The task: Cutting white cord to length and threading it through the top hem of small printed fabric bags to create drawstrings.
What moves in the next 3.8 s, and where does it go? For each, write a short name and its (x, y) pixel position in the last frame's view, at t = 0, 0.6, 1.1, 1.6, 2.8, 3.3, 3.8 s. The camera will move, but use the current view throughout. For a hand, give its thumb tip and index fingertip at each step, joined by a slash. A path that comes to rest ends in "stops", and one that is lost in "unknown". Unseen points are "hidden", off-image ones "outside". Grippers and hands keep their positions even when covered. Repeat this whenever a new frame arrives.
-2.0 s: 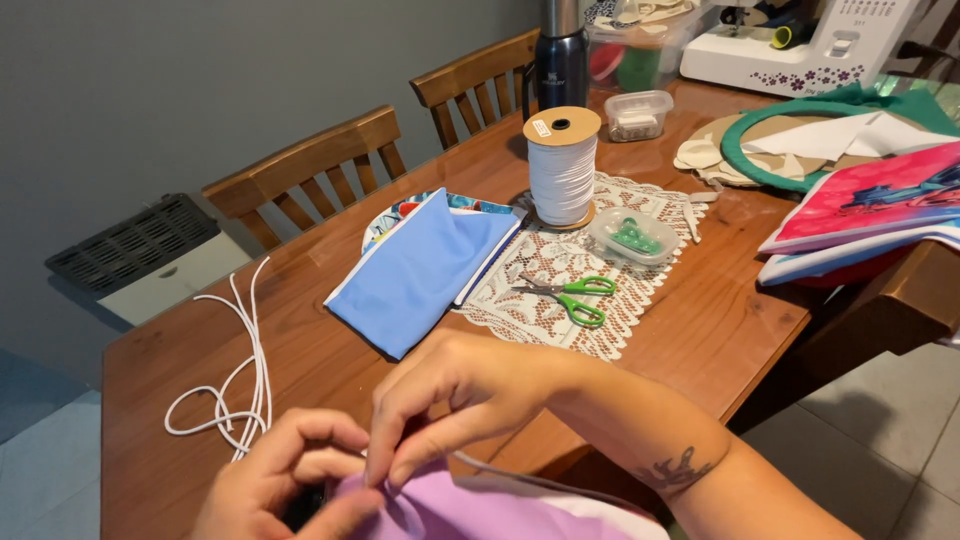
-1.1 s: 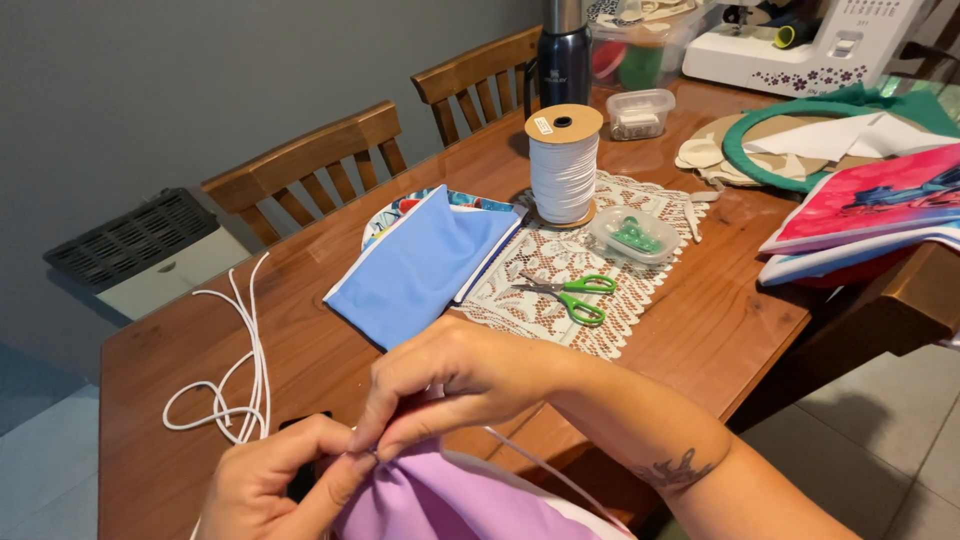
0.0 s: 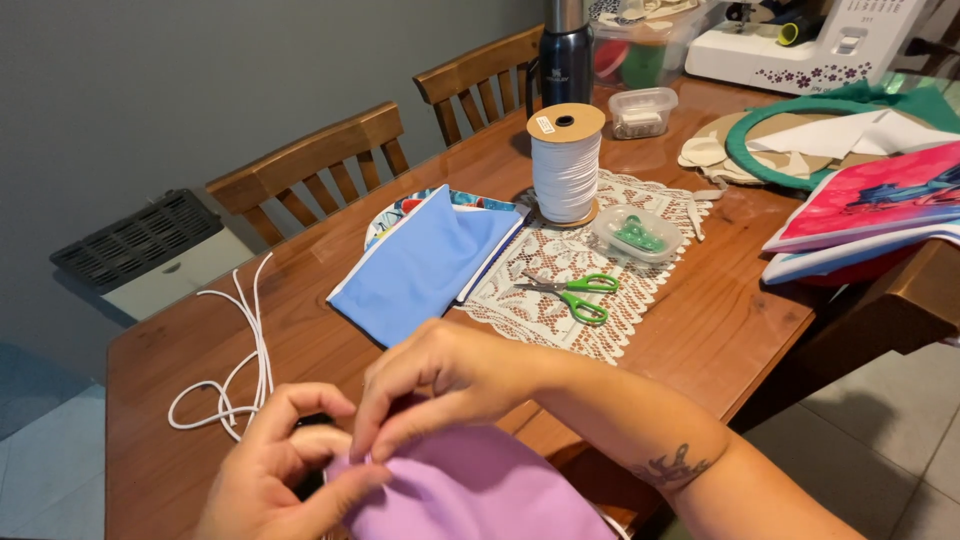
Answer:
lilac printed fabric bag: (473, 488) (485, 501) (486, 494) (479, 492) (450, 503) (449, 492) (436, 501)
white drawstring cord: (618, 528) (605, 524) (603, 519) (611, 527) (540, 477) (556, 480) (536, 489)
left hand: (385, 476)/(360, 430) (398, 496)/(356, 444) (395, 478)/(378, 492) (380, 457)/(378, 477) (371, 485)/(329, 456) (344, 443)/(344, 440) (360, 460)/(335, 426)
right hand: (380, 456)/(358, 455) (403, 480)/(370, 480) (424, 482)/(365, 471) (399, 462)/(372, 461) (398, 470)/(376, 458) (370, 423)/(358, 415) (379, 451)/(345, 448)

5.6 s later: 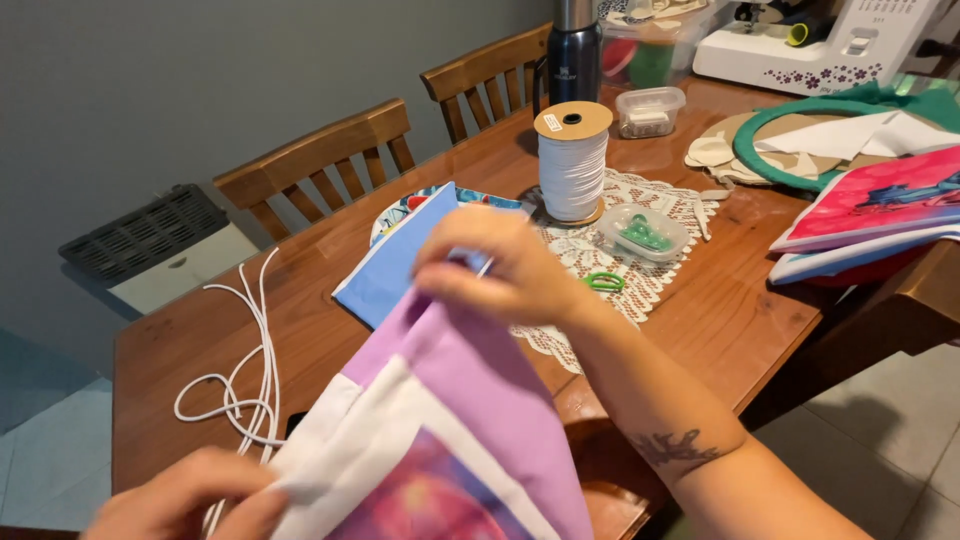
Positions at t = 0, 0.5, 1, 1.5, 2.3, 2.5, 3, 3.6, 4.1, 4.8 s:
lilac printed fabric bag: (442, 442) (476, 495) (472, 481) (476, 494) (474, 501) (466, 498) (471, 478) (448, 440) (475, 434) (504, 486)
white drawstring cord: hidden hidden (351, 522) (343, 536) (350, 534) (355, 526) (366, 492) hidden hidden hidden
left hand: (281, 496)/(283, 503) (372, 468)/(366, 475) (370, 433)/(365, 421) (396, 478)/(371, 444) (390, 475)/(361, 461) (390, 466)/(330, 454) (386, 440)/(365, 410) (338, 447)/(339, 465) (338, 454)/(326, 465) (387, 456)/(362, 434)
right hand: (425, 281)/(418, 286) (403, 462)/(381, 451) (382, 410)/(372, 408) (408, 461)/(376, 455) (410, 468)/(366, 449) (403, 470)/(362, 465) (406, 434)/(362, 431) (445, 377)/(414, 352) (416, 361)/(390, 342) (384, 456)/(363, 456)

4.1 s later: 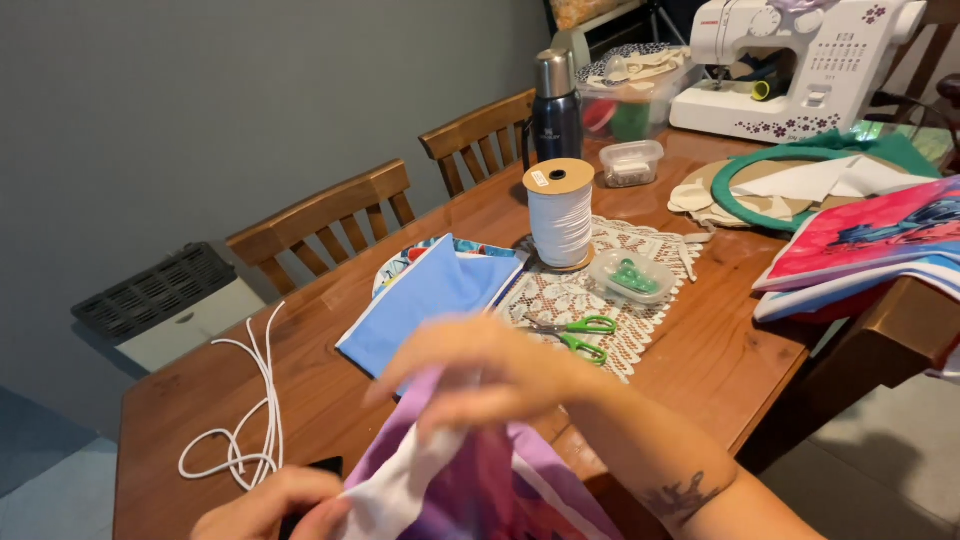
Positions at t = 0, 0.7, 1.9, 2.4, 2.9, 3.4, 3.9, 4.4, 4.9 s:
lilac printed fabric bag: (473, 480) (504, 532) outside outside outside (406, 512) (413, 457) (399, 450) (412, 450)
left hand: (342, 505)/(330, 516) (389, 505)/(364, 484) (409, 491)/(368, 470) (379, 469)/(381, 490) (340, 447)/(348, 444) (214, 454)/(222, 471) (133, 452)/(150, 459) (123, 453)/(131, 459) (144, 439)/(156, 450)
right hand: (414, 410)/(390, 392) (385, 502)/(365, 503) (408, 480)/(387, 484) (407, 485)/(393, 491) (400, 465)/(385, 464) (428, 395)/(458, 378) (502, 305)/(508, 287) (499, 301)/(503, 296) (510, 286)/(514, 294)

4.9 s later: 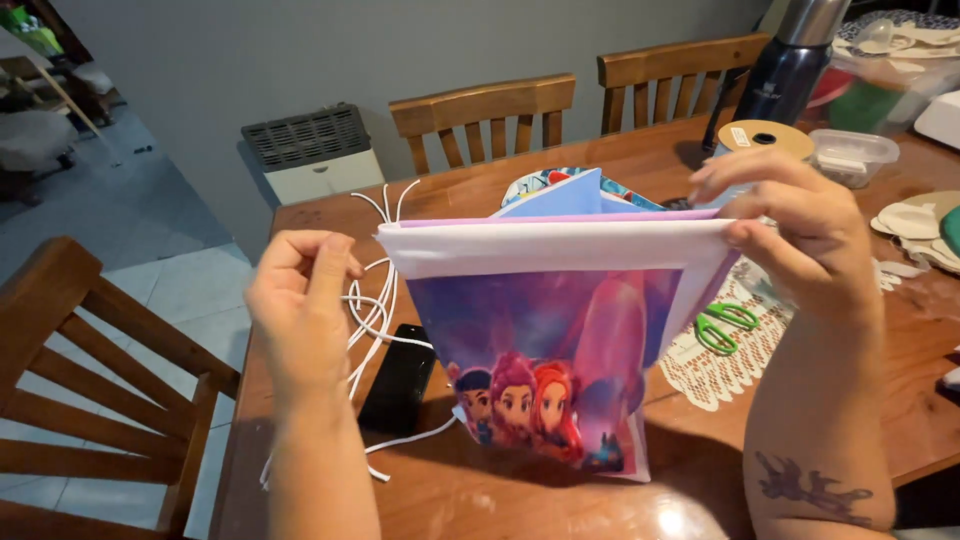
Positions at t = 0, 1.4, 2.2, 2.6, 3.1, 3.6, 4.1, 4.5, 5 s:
lilac printed fabric bag: (547, 345) (585, 325) (611, 386) stops
white drawstring cord: hidden (474, 441) (513, 488) (512, 489) (516, 492) (517, 492) outside (567, 513) (581, 504)
metal safety pin: hidden (454, 452) (505, 498) (524, 514) (502, 501) (489, 483) stops
left hand: (343, 237)/(350, 250) (422, 439)/(430, 461) (520, 524)/outside (507, 522)/(520, 533) (492, 509)/(497, 510) (531, 496)/(512, 515) (535, 515)/(537, 500) (548, 502)/(556, 497) (569, 512)/(580, 496)
right hand: (725, 225)/(717, 237) (744, 336)/(757, 361) (543, 520)/(531, 507) (538, 524)/(531, 497) (541, 525)/(540, 488) outside/(569, 534) outside (595, 531)/(592, 526) (596, 530)/(589, 523)

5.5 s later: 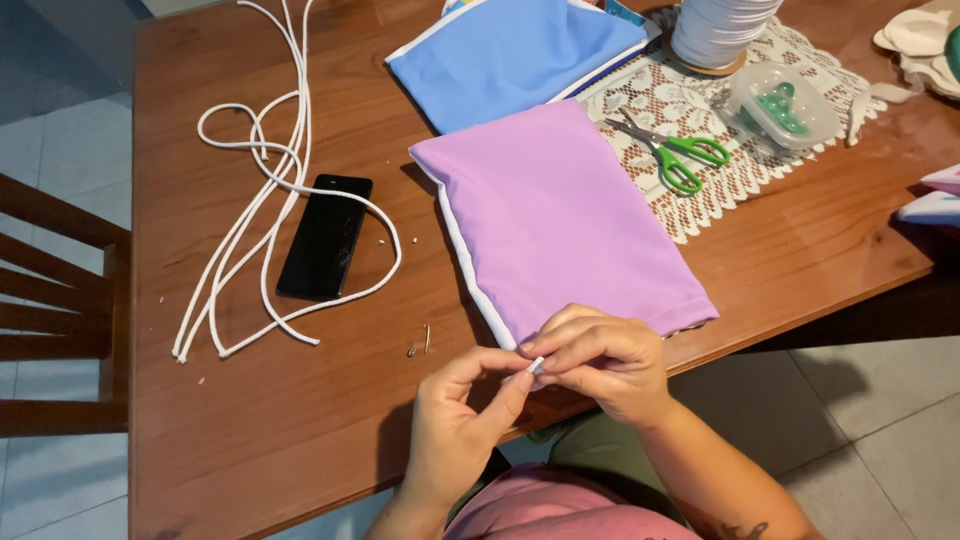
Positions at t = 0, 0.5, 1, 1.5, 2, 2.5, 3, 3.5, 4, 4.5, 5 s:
lilac printed fabric bag: (558, 228) (558, 228) (558, 228) (558, 228) (558, 228) (558, 277) (553, 299) (538, 286) (533, 288) (530, 285) (523, 299)
white drawstring cord: (534, 364) (540, 388) (586, 386) (587, 374) (585, 390) (649, 388) (624, 370) (593, 368) (561, 376) (572, 382) (562, 383)
left hand: (526, 376)/(532, 371) (552, 387)/(549, 390) (580, 386)/(575, 394) (464, 369)/(394, 310) (616, 399)/(618, 370) (610, 396)/(615, 395) (598, 403)/(580, 412) (582, 367)/(588, 370) (553, 381)/(561, 367) (573, 368)/(581, 357) (559, 368)/(577, 360)
right hand: (548, 374)/(546, 370) (568, 383)/(555, 364) (602, 385)/(589, 366) (620, 367)/(606, 355) (645, 409)/(626, 384) (714, 390)/(701, 366) (673, 349)/(663, 334) (618, 400)/(597, 380) (600, 400)/(590, 370) (603, 379)/(589, 374) (593, 406)/(588, 361)

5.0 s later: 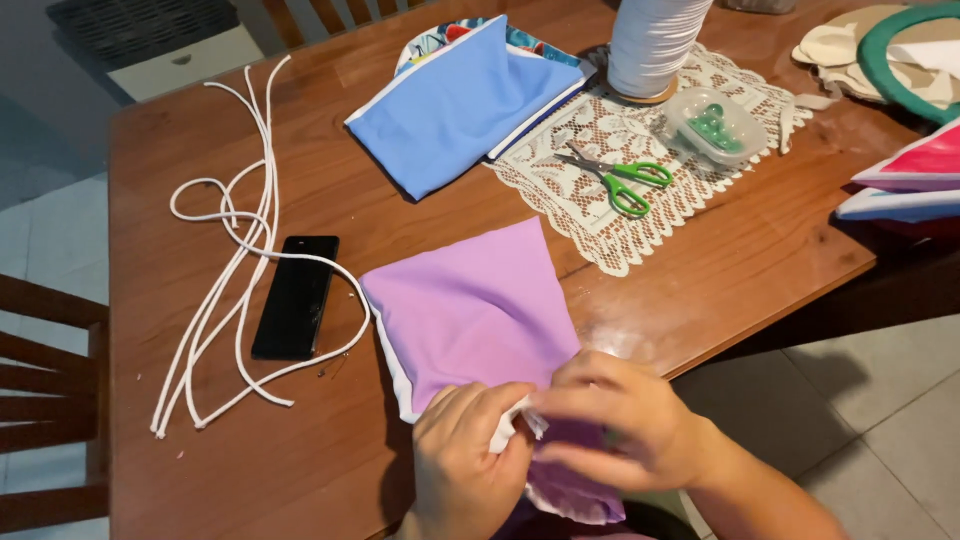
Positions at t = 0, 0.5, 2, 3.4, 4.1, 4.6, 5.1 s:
lilac printed fabric bag: (480, 337) (478, 336) (486, 335) hidden hidden (540, 361) (545, 375)
white drawstring cord: (518, 418) (510, 418) (512, 418) hidden hidden (610, 467) (630, 504)
right hand: (549, 438)/(538, 395) (550, 413)/(531, 390) (538, 417)/(535, 405) unknown

